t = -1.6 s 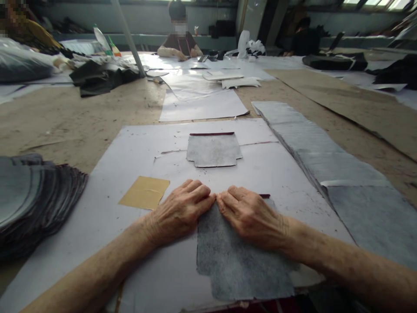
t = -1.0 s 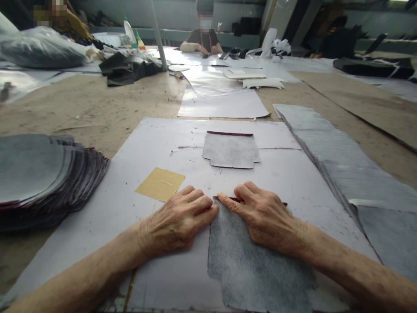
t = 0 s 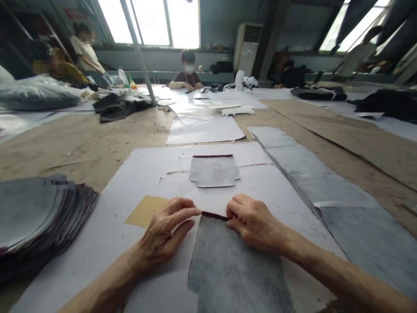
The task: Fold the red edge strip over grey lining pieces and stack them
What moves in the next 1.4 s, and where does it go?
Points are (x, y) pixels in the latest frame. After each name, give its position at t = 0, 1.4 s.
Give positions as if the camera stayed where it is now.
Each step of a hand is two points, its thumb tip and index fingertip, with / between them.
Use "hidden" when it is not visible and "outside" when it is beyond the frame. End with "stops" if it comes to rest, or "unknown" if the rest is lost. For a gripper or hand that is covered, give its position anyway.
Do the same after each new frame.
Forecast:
grey lining piece with red edge: (236, 268) (220, 207)
left hand: (192, 220)/(206, 215) (190, 196)/(193, 194)
right hand: (231, 220)/(230, 220) (252, 213)/(246, 213)

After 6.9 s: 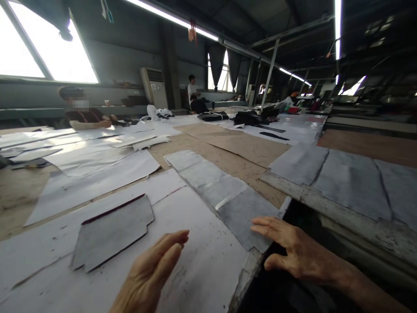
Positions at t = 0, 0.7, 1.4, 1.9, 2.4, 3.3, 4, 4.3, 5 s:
grey lining piece with red edge: (251, 219) (251, 210) (293, 169) (251, 211) outside outside outside outside outside
left hand: (176, 243)/(183, 236) (230, 231)/(233, 219) (231, 234)/(231, 219) (191, 216)/(202, 224) (105, 300)/(128, 277) (108, 306)/(135, 293) outside/(124, 297) outside/(104, 308) outside
right hand: (270, 252)/(252, 230) (265, 228)/(259, 227) (314, 152)/(293, 160) (250, 214)/(246, 220) outside (161, 266)/(153, 274) (157, 283)/(141, 287) (157, 280)/(131, 287) (157, 280)/(105, 302)

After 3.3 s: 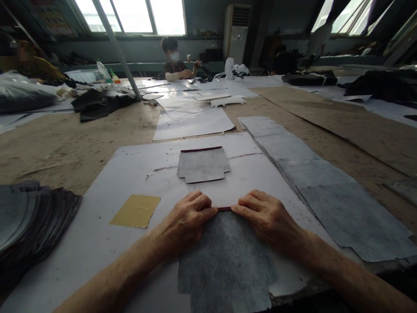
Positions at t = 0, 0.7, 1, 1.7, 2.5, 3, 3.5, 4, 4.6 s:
grey lining piece with red edge: (225, 261) (225, 263) (225, 262) (224, 258) (237, 243) (241, 249) (244, 242) (244, 239) (244, 243)
left hand: (206, 212)/(220, 216) (198, 214)/(214, 213) (187, 215)/(203, 212) (176, 218)/(193, 213) (185, 219)/(197, 216) (245, 206)/(256, 201) (250, 208)/(265, 199) (247, 211)/(267, 203) (247, 208)/(257, 201)
right hand: (244, 210)/(233, 211) (236, 219)/(222, 214) (235, 217)/(215, 210) (233, 217)/(201, 208) (264, 218)/(249, 212) (269, 225)/(255, 227) (288, 220)/(267, 205) (288, 220)/(266, 205) (286, 210)/(271, 200)

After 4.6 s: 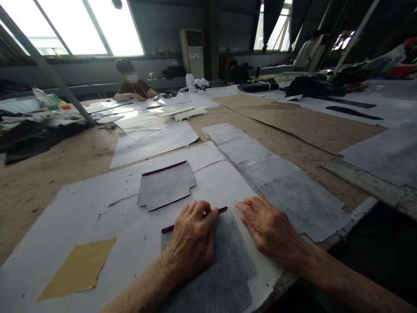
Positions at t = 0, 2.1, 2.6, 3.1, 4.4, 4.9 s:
grey lining piece with red edge: (212, 263) hidden hidden (175, 226) (164, 187) (165, 186)
left hand: (211, 223)/(221, 212) (163, 234)/(169, 223) (153, 224)/(159, 215) (135, 217)/(150, 214) (140, 190)/(138, 192) (183, 203)/(180, 195)

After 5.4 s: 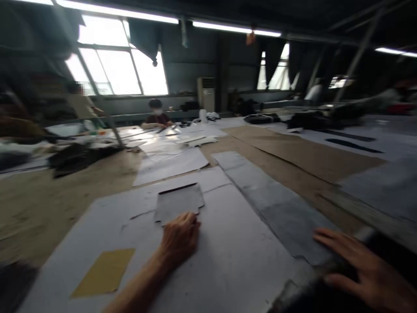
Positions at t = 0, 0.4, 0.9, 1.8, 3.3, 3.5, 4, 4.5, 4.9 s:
grey lining piece with red edge: (301, 230) (301, 230) (301, 230) (293, 221) (348, 207) (243, 251) (200, 301) (200, 310) (200, 309)
left hand: (198, 221)/(196, 225) (199, 222)/(196, 222) (277, 259)/(289, 256) (276, 236)/(283, 228) (255, 216)/(255, 214) (217, 214)/(221, 233) (182, 253)/(192, 240) (179, 248)/(195, 249) (179, 252)/(193, 252)
right hand: (331, 275)/(316, 242) (340, 266)/(323, 255) (328, 264)/(321, 253) (328, 237)/(325, 244) (316, 235)/(309, 235) (240, 278)/(232, 290) (200, 258)/(199, 251) (217, 240)/(209, 245) (216, 247)/(210, 248)

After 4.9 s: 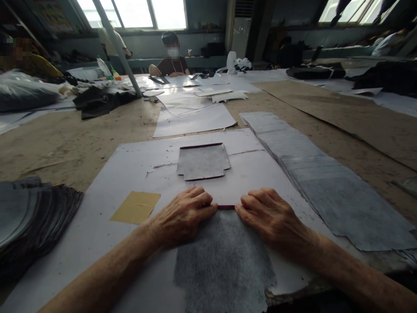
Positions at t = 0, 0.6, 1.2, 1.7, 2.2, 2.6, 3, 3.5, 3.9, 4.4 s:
grey lining piece with red edge: (223, 259) (223, 260) (221, 255) (217, 254) (218, 252) (219, 254) (223, 256) (223, 252) (233, 251) (232, 249)
left hand: (206, 210)/(219, 212) (202, 213)/(216, 210) (190, 213)/(202, 209) (174, 217)/(191, 212) (173, 240)/(194, 224) (174, 240)/(193, 226) (179, 235)/(195, 215) (177, 227)/(191, 202) (240, 214)/(253, 203) (235, 219)/(256, 206)
right hand: (247, 213)/(238, 212) (234, 218)/(228, 221) (226, 216)/(213, 210) (215, 216)/(202, 217) (213, 213)/(187, 210) (214, 215)/(186, 212) (246, 205)/(230, 198) (286, 226)/(269, 219) (279, 228)/(257, 213) (277, 225)/(255, 210)

